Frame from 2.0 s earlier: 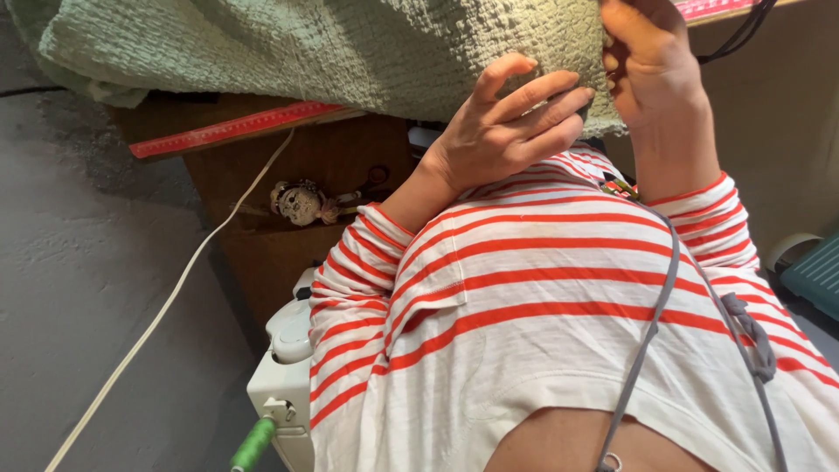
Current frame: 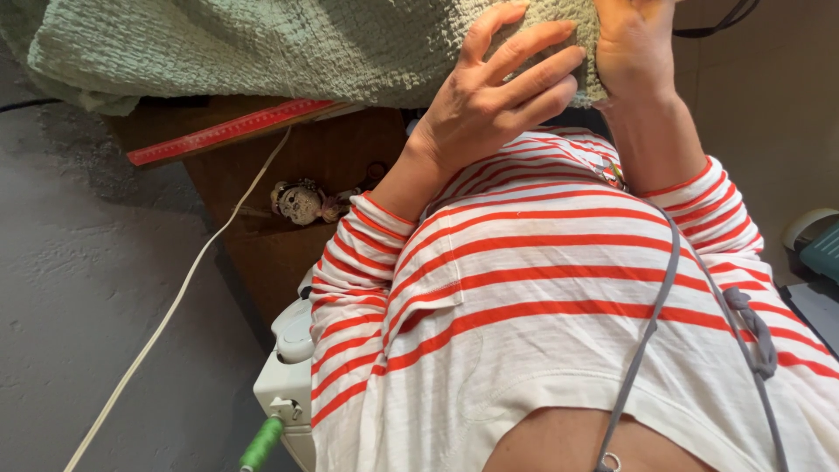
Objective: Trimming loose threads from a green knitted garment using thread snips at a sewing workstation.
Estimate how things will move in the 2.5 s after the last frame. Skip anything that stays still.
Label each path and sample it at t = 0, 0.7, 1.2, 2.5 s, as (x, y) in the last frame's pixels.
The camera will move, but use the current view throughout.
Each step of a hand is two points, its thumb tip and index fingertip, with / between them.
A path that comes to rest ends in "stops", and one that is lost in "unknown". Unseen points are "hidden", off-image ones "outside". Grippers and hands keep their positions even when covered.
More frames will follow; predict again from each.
green knitted garment: (315, 47) (305, 48) (307, 46) (290, 47)
left hand: (565, 79)/(564, 88) (568, 71)/(564, 80) (558, 58)/(563, 70) (539, 47)/(564, 38)
right hand: outside outside/(624, 45) outside/(581, 27) (591, 6)/(609, 27)

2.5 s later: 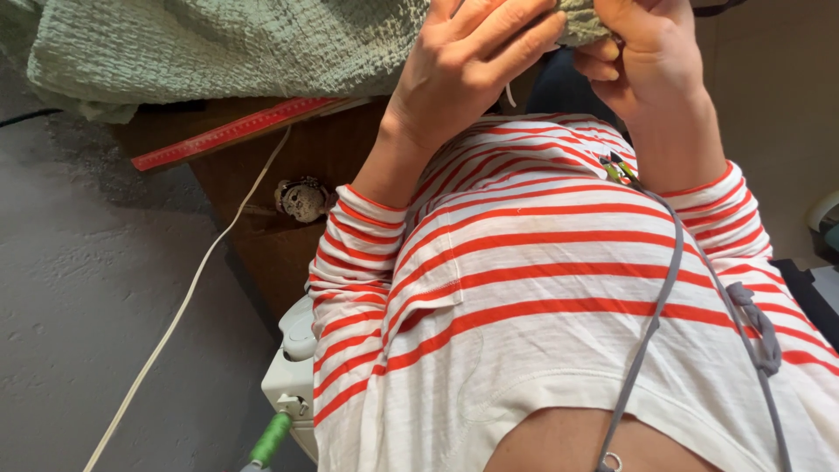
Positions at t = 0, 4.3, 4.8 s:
green knitted garment: (275, 46) (203, 43) (206, 40)
right hand: outside/(609, 7) outside outside

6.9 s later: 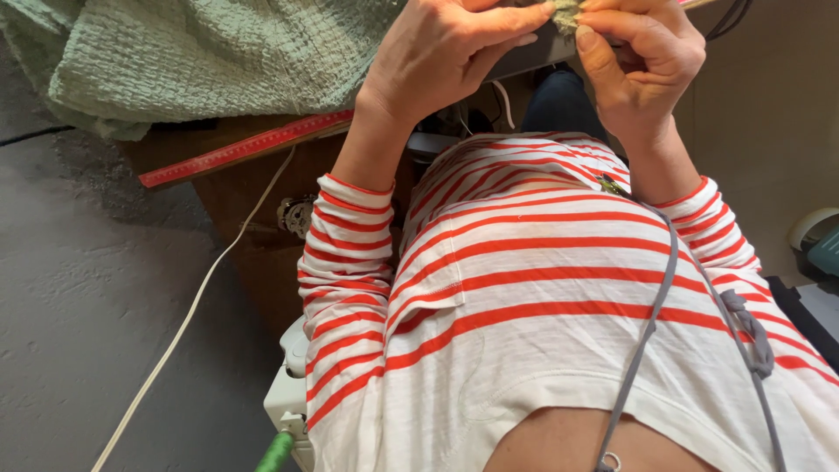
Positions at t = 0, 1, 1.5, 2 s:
right hand: (583, 25)/(587, 24) (589, 6)/(594, 23) outside/(622, 30) outside/(645, 13)

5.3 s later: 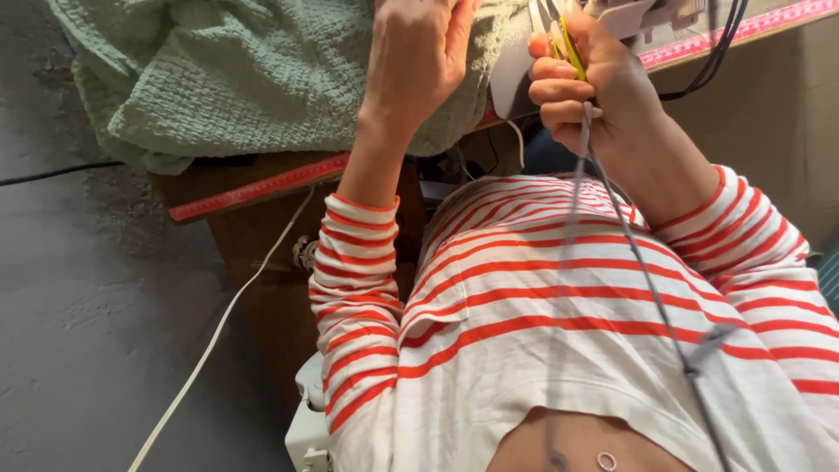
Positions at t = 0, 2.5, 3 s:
green knitted garment: (262, 76) (261, 116) (368, 84)
yellow thread snips: (564, 46) (490, 237) (490, 237)
left hand: outside/(459, 7) (391, 67)/(373, 47) (227, 107)/(192, 111)

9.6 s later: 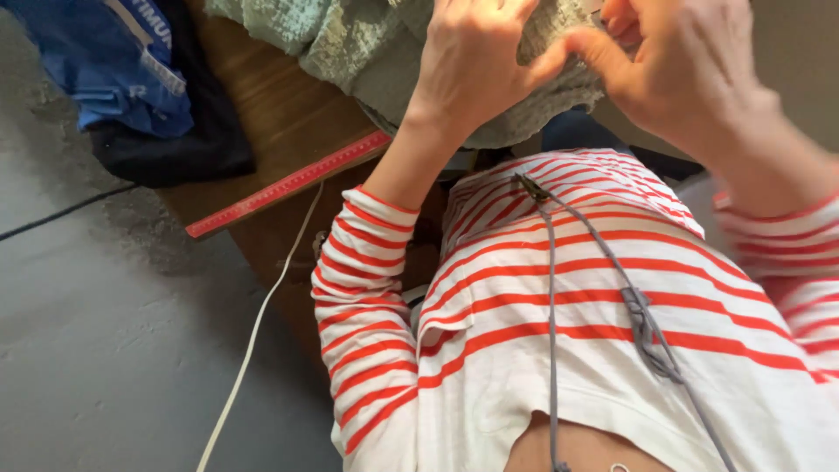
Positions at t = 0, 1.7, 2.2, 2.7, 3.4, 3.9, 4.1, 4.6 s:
green knitted garment: (400, 55) hidden hidden (442, 57) (436, 67) (426, 70) (425, 62) (419, 59)

